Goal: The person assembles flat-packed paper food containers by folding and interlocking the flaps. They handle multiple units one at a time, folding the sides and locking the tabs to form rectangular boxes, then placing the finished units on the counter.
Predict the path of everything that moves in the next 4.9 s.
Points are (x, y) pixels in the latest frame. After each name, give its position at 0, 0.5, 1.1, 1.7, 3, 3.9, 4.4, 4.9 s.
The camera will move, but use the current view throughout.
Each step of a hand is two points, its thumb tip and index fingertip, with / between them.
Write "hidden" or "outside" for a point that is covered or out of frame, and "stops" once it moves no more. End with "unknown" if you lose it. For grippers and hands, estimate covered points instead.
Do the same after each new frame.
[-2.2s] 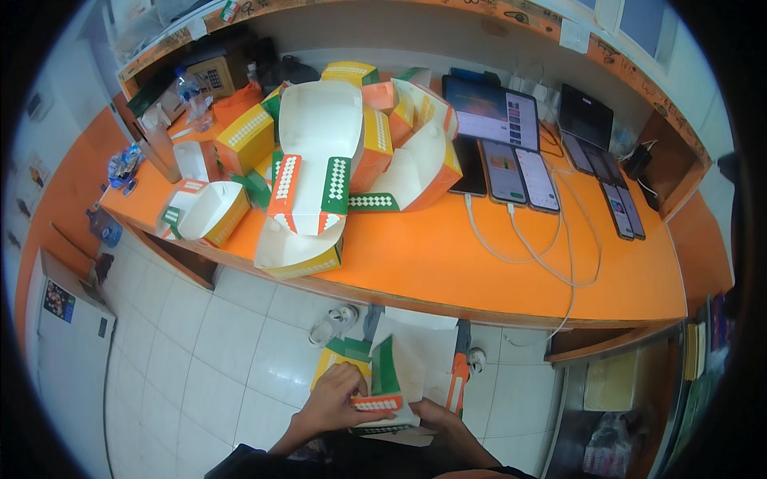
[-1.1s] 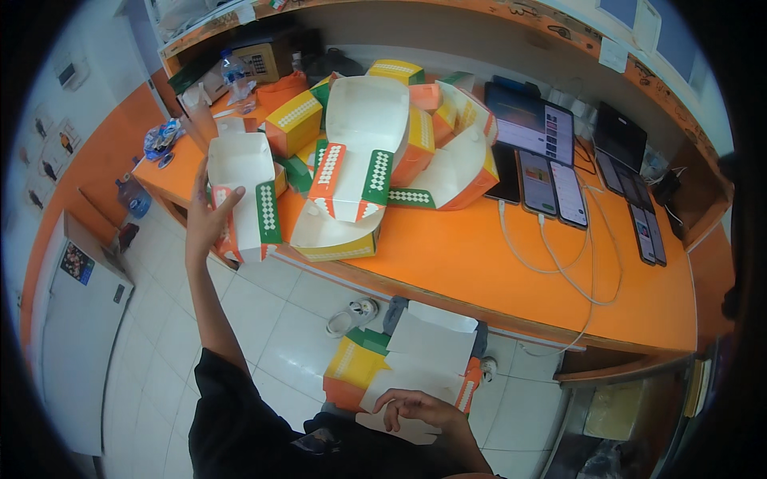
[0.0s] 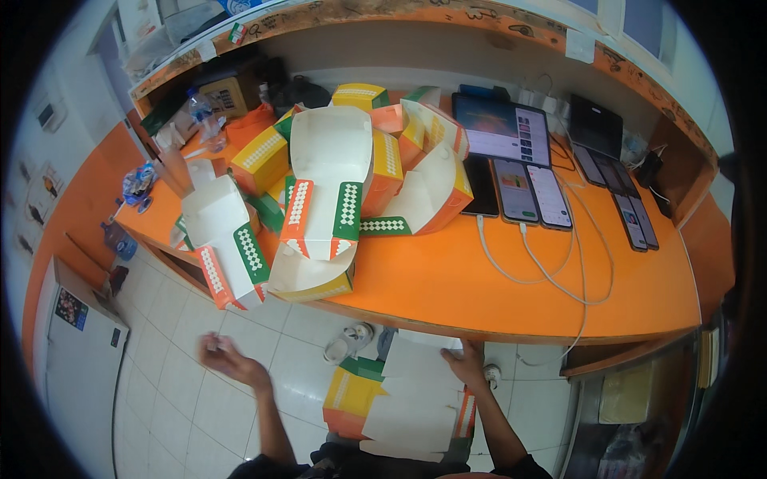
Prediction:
white paper box blank with yellow, green and orange sides: (413, 393) (405, 397) (409, 408) (402, 416) (399, 418) (407, 420) (418, 419) (421, 421)
left hand: (225, 342)/(213, 336) (396, 372)/(383, 345) (396, 367)/(385, 345) (393, 374)/(393, 354) (390, 374)/(389, 367) (394, 380)/(393, 369) (403, 382)/(397, 383) (410, 385)/(407, 379)
right hand: (442, 352)/(455, 331) (434, 357)/(448, 339) (441, 366)/(449, 363) (416, 384)/(420, 358) (408, 386)/(409, 374) (409, 383)/(416, 372) (431, 378)/(439, 371) (414, 393)/(419, 386)

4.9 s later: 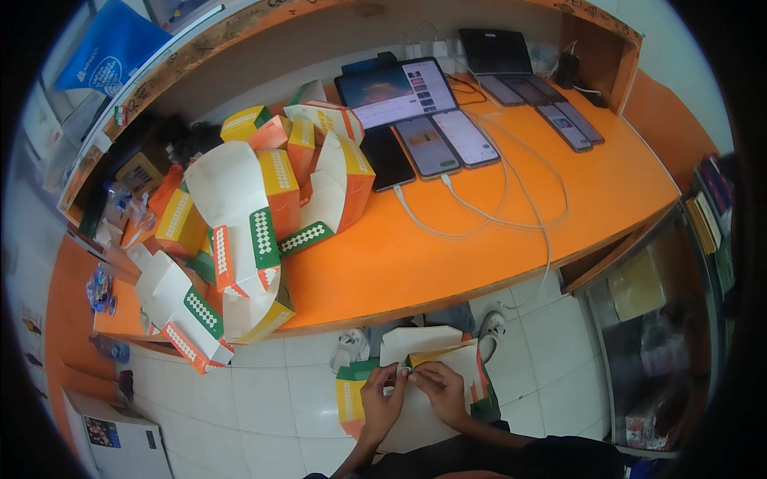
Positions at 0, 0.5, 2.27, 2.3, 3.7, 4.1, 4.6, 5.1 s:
white paper box blank with yellow, green and orange sides: (418, 407) (428, 405) (423, 397) (423, 396) (408, 398) (416, 400) (425, 387) (448, 391)
left hand: (405, 372)/(401, 367) (413, 381)/(411, 376) (401, 348)/(387, 350) (402, 349)/(388, 350) (410, 366)/(407, 362) (420, 367)/(422, 356) (401, 396)/(377, 367) (411, 387)/(397, 366)
right hand: (413, 378)/(415, 369) (418, 374)/(419, 365) (429, 351)/(428, 347) (429, 349)/(429, 345) (421, 369)/(420, 368) (423, 367)/(420, 348) (461, 335)/(456, 328) (507, 358)/(504, 322)

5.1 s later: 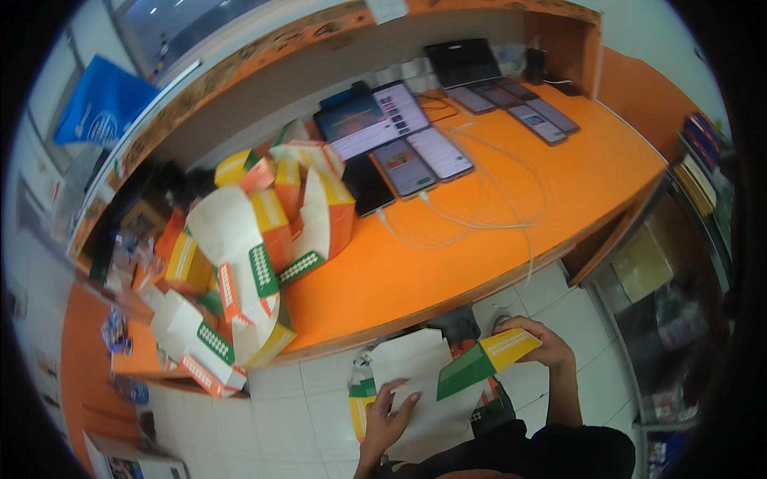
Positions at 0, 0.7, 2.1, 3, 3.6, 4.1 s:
white paper box blank with yellow, green and orange sides: (453, 395) (467, 332) (438, 361) (456, 366) (467, 367) (447, 370)
left hand: (417, 396)/(402, 377) (423, 343)/(437, 325) (417, 347)/(414, 339) (425, 357)/(424, 350) (446, 355)/(453, 339) (419, 362)/(417, 349)
right hand: (507, 356)/(498, 323) (438, 317)/(444, 301) (432, 355)/(433, 332) (454, 360)/(455, 337) (461, 350)/(467, 331) (436, 362)/(436, 344)

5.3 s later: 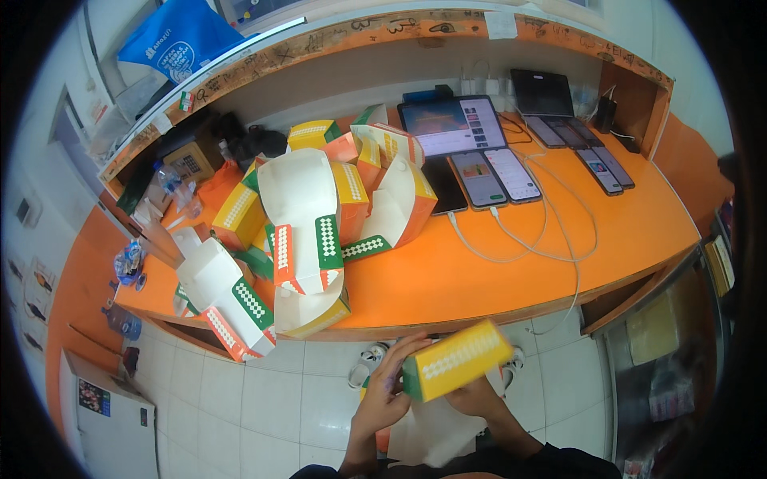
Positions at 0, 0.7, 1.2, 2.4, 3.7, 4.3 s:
white paper box blank with yellow, green and orange sides: (441, 395) (474, 366) (379, 388) (392, 407) (447, 396) (467, 396)
left hand: (423, 377)/(420, 342) (428, 394)/(419, 349) (423, 400)/(422, 376) (411, 385)/(394, 364) (456, 399)/(456, 378) (451, 391)/(429, 370)
right hand: (433, 378)/(431, 364) (527, 339)/(536, 326) (422, 382)/(420, 361) (415, 377)/(413, 371) (465, 362)/(471, 359) (493, 373)/(495, 357)

